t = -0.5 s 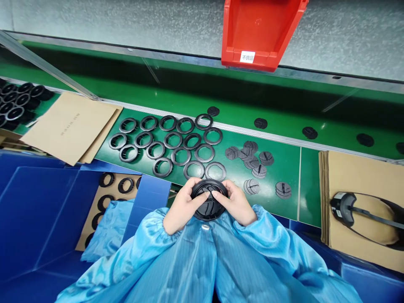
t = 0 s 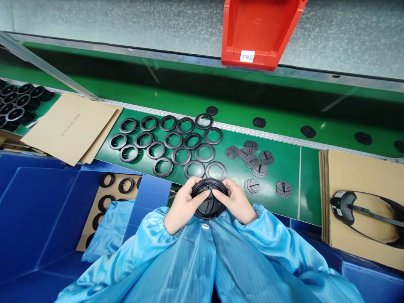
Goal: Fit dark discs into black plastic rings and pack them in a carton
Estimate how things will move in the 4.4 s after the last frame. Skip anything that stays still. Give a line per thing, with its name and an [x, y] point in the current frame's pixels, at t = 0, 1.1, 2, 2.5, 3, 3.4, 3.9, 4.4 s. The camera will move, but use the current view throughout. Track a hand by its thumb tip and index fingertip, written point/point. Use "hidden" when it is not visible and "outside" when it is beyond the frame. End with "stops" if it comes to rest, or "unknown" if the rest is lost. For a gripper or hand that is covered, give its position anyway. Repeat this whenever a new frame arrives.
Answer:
black plastic ring: [209, 199] [210, 200] [211, 198] [213, 197] [215, 193] stops
dark ribbed disc: [209, 201] [210, 201] [211, 201] [213, 198] [216, 194] [225, 192] [234, 196] [235, 196]
left hand: [209, 191]/[206, 186] [209, 191]/[207, 185] [211, 190]/[209, 184] [213, 187]/[212, 183] [211, 180]/[216, 181] [210, 180]/[214, 180] [206, 183]/[213, 181] [205, 182]/[211, 180]
right hand: [213, 191]/[219, 191] [213, 189]/[217, 188] [217, 189]/[220, 182] [217, 197]/[216, 191] [220, 194]/[217, 192] [230, 192]/[228, 188] [236, 197]/[234, 191] [237, 196]/[236, 191]

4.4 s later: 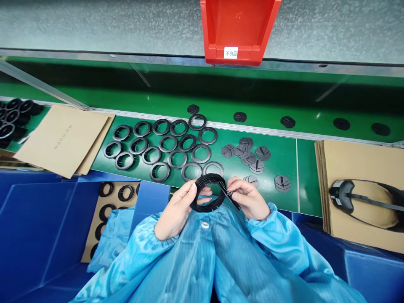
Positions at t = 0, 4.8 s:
right hand: [232, 197]/[230, 192] [268, 130]/[271, 128]

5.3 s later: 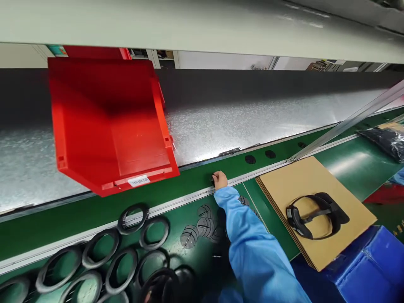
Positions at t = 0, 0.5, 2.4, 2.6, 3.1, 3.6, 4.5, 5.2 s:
black plastic ring: hidden [177, 297] outside outside outside outside outside outside
stack of dark discs: [214, 178] [244, 229] [236, 281] [237, 287] outside [244, 290] [247, 300] [252, 300]
right hand: [212, 174]/[213, 175] [249, 225]/[244, 214] [237, 274]/[236, 268] [238, 279]/[233, 269] [250, 297]/[242, 279] [243, 282]/[240, 269] [246, 286]/[242, 277] [251, 279]/[247, 279]

